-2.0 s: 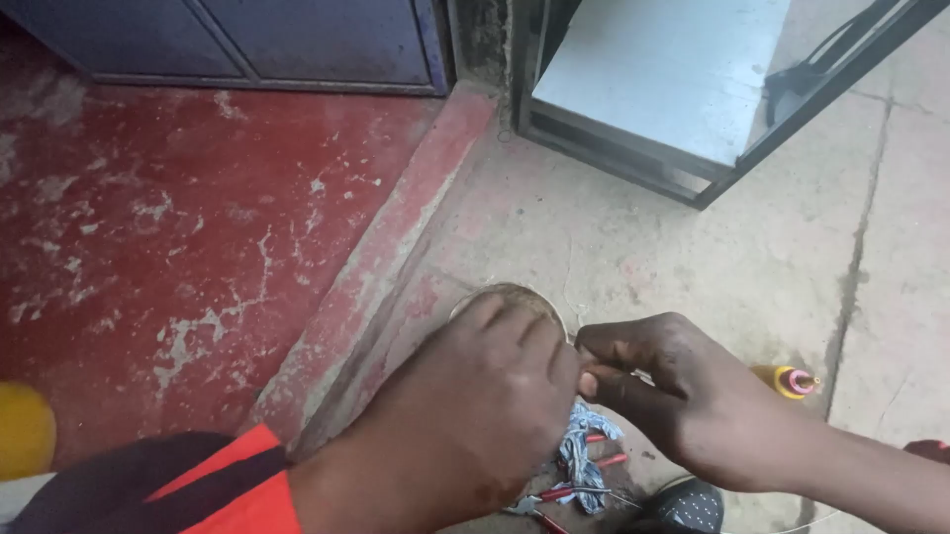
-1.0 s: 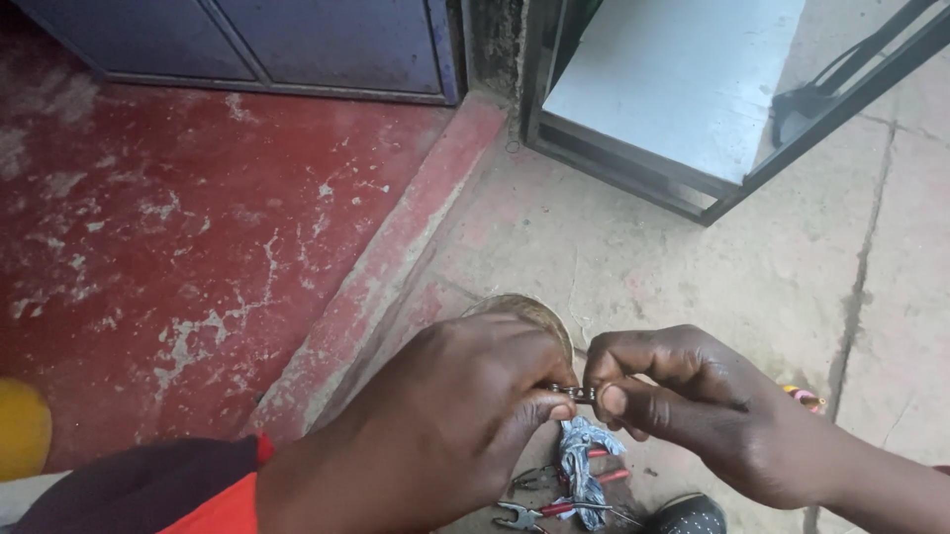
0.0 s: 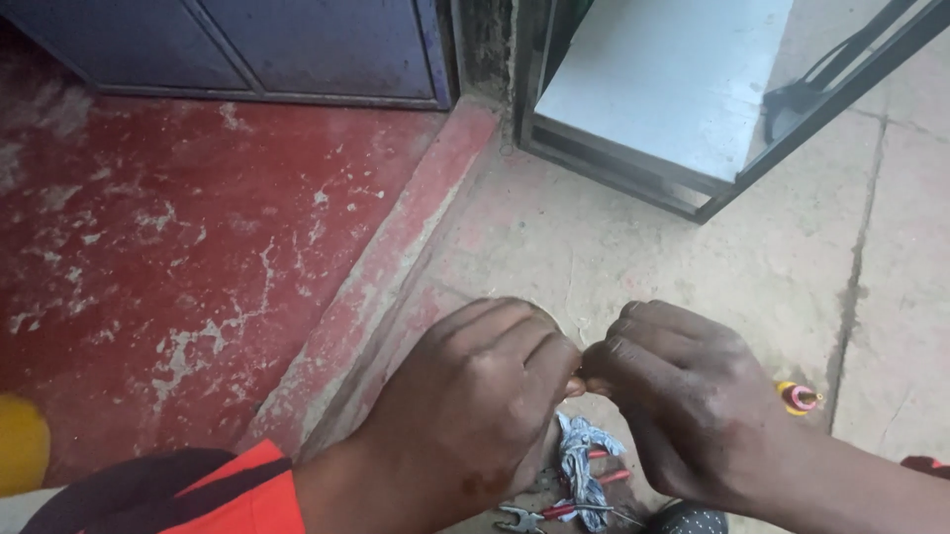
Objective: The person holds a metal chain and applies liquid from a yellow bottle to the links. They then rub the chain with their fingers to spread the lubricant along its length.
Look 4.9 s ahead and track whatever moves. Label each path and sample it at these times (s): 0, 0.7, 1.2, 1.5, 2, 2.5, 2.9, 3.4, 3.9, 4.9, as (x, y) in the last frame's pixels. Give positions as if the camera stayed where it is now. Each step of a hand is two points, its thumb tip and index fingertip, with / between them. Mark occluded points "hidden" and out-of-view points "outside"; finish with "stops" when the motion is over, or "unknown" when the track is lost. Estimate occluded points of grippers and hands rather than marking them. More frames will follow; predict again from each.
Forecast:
metal roller chain: (580, 371) (597, 364) (583, 372) (591, 353) (586, 355) (575, 342) (591, 429) (578, 432) (591, 436) (590, 385)
left hand: (568, 380)/(553, 390) (589, 385)/(561, 375) (562, 391)/(536, 391) (571, 369)/(533, 368) (558, 367)/(556, 369) (516, 369)/(530, 353) (490, 428)/(554, 384) (522, 507)/(556, 373) (504, 497)/(573, 381) (541, 401)/(547, 378)
right hand: (603, 367)/(593, 389) (635, 361)/(622, 405) (624, 361)/(601, 397) (617, 353)/(602, 384) (597, 374)/(577, 383) (642, 337)/(633, 338) (654, 453)/(667, 451) (646, 449)/(649, 451) (648, 451)/(653, 443) (617, 405)/(626, 395)

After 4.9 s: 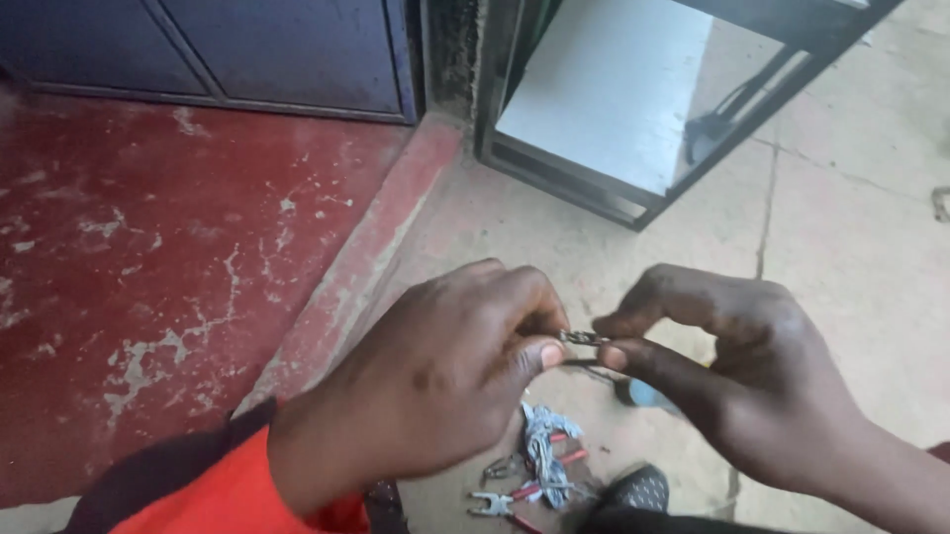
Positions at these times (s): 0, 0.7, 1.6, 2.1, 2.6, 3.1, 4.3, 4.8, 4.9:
metal roller chain: (582, 338) (596, 364) (601, 366) (598, 370) (606, 370) (613, 376) (616, 359) (622, 387) (623, 376)
left hand: (548, 351)/(549, 336) (581, 371)/(585, 371) (582, 374)/(588, 376) (581, 386)/(594, 386) (585, 384)/(590, 391) (596, 394)/(601, 389) (576, 353)/(578, 370) (568, 388)/(593, 388) (598, 383)/(594, 388)
right hand: (601, 352)/(607, 345) (592, 390)/(595, 385) (601, 379)/(606, 381) (610, 396)/(612, 377) (636, 370)/(621, 361) (618, 394)/(636, 385) (652, 380)/(627, 383) (648, 399)/(623, 412) (658, 393)/(635, 401)

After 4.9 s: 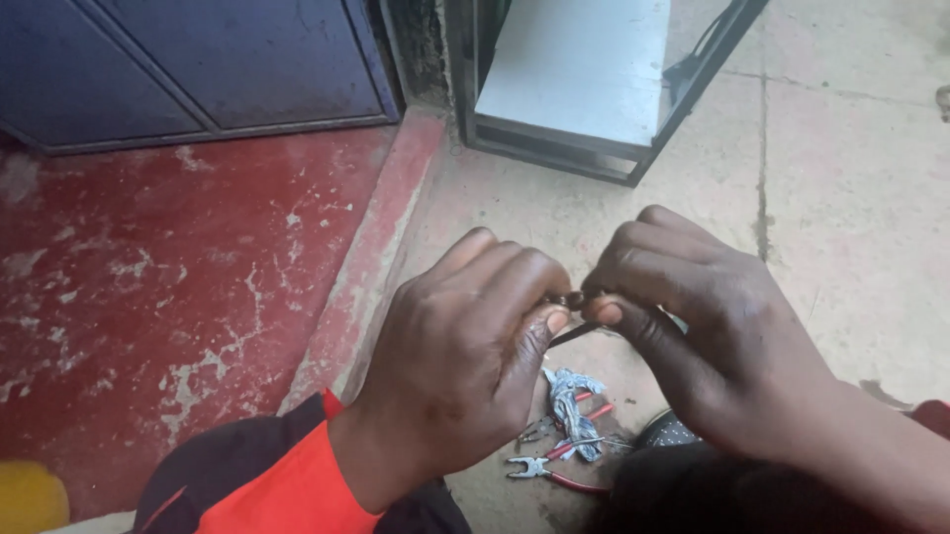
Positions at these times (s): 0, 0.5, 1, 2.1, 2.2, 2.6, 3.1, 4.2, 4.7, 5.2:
metal roller chain: (574, 300) (570, 285) (586, 294) (582, 288) (583, 287) (590, 292) (592, 303) (551, 304) (543, 309) (562, 304)
yellow squeeze bottle with red cap: (720, 315) (720, 315) (720, 315) (720, 315) (720, 315) (720, 315) (720, 315) (720, 315) (720, 310) (785, 238)
left hand: (553, 308)/(551, 313) (534, 286)/(532, 294) (550, 298)/(550, 312) (544, 307)/(554, 312) (549, 305)/(569, 315) (561, 310)/(585, 309) (568, 317)/(580, 336) (542, 312)/(550, 330) (529, 309)/(544, 321) (546, 304)/(559, 319)
right hand: (599, 303)/(595, 324) (603, 303)/(574, 314) (614, 305)/(602, 315) (617, 291)/(592, 295) (616, 293)/(592, 301) (603, 302)/(598, 341) (609, 306)/(589, 343) (690, 374)/(708, 351) (708, 335)/(733, 319) (783, 253)/(807, 222)

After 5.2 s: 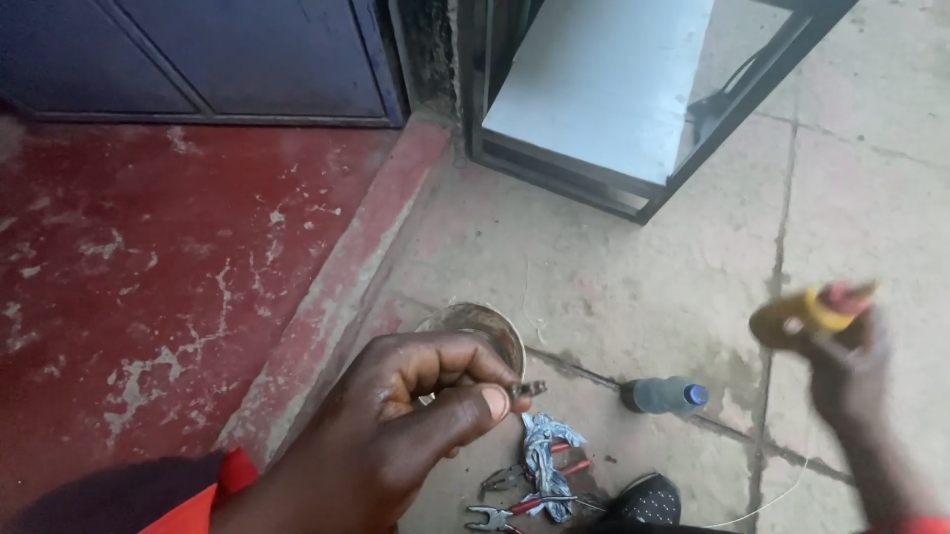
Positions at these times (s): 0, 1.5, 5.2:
metal roller chain: (522, 390) (459, 365) (475, 390)
yellow squeeze bottle with red cap: (802, 316) (537, 481) hidden
left hand: (502, 390)/(517, 406) (484, 437)/(505, 357) (447, 414)/(503, 409)
right hand: (796, 325)/(828, 294) (538, 528)/(561, 447) (643, 304)/(644, 306)

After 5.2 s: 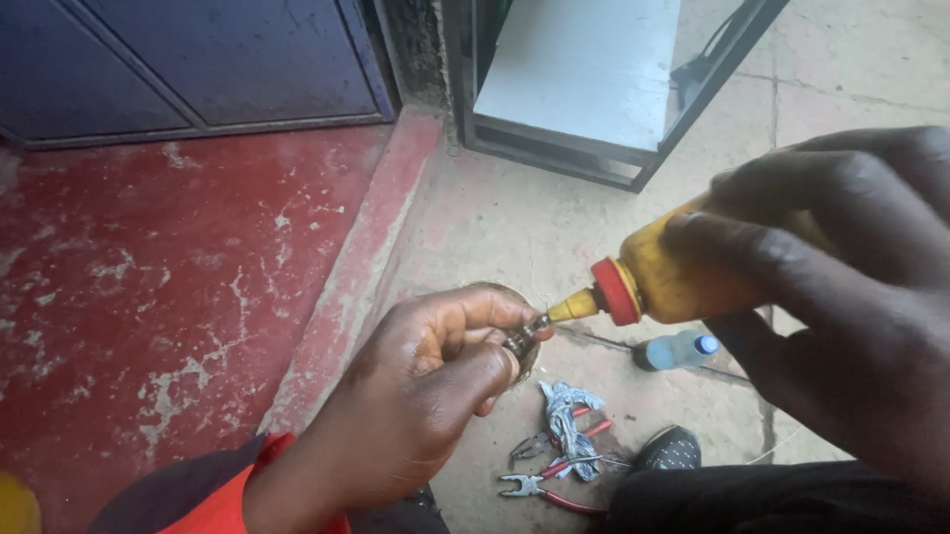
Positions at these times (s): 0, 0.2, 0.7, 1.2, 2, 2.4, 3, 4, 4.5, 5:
metal roller chain: (521, 338) (520, 339) (521, 332) (491, 329) (496, 319) (497, 314) (486, 362) (531, 341) (554, 377) (543, 352)
yellow squeeze bottle with red cap: (690, 270) (682, 269) (781, 210) (736, 325) (743, 347) (741, 348) (741, 348) hidden hidden hidden
left hand: (500, 360)/(548, 354) (498, 365)/(545, 353) (498, 360)/(546, 352) (519, 327)/(525, 337) (518, 321)/(531, 319) (517, 322)/(516, 323) (509, 342)/(501, 344) (490, 348)/(502, 345) (519, 399)/(531, 389) (511, 369)/(518, 357)
right hand: (672, 237)/(675, 236) (665, 254)/(678, 220) (718, 293)/(756, 151) (721, 339)/(722, 340) (718, 362)/(762, 342) (782, 347)/(829, 326) (603, 356)/(604, 284) (556, 356)/(557, 355) (584, 369)/(585, 372) (564, 380)/(551, 385)

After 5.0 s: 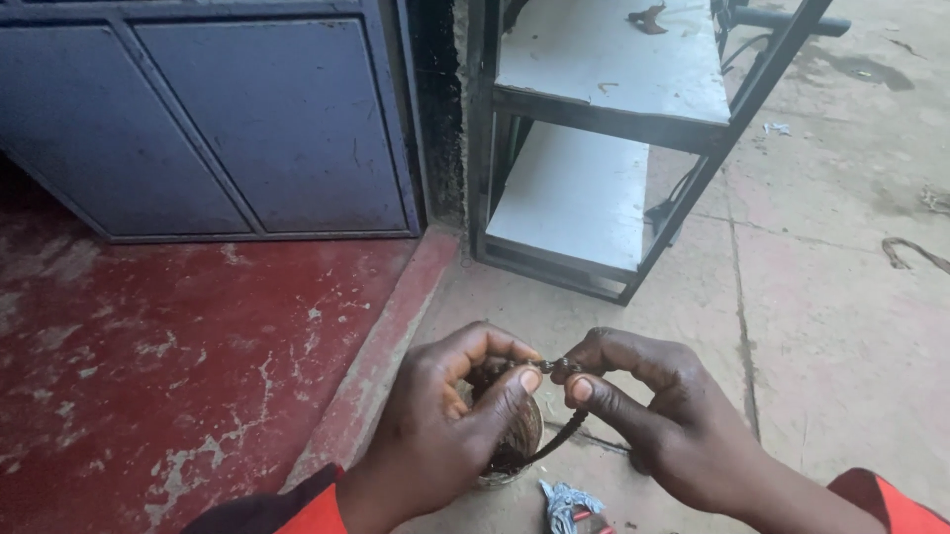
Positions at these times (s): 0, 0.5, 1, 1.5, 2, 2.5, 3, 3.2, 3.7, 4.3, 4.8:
metal roller chain: (552, 366) (541, 387) (556, 385) (554, 381) (549, 388) (567, 396) (555, 400) (551, 393) (550, 379) (557, 372) (563, 379)
left hand: (532, 375)/(536, 371) (544, 398)/(544, 392) (538, 387)/(537, 383) (529, 385)/(531, 382) (540, 396)/(535, 398) (558, 379)/(552, 378) (528, 394)/(539, 399) (540, 390)/(535, 399) (532, 382)/(526, 393) (541, 380)/(548, 383) (549, 387)/(547, 396)
right hand: (566, 380)/(557, 395) (567, 388)/(565, 399) (577, 388)/(570, 397) (582, 389)/(574, 399) (570, 383)/(567, 399) (572, 394)/(591, 420) (568, 396)/(575, 412) (565, 397)/(565, 408) (579, 383)/(573, 396) stops

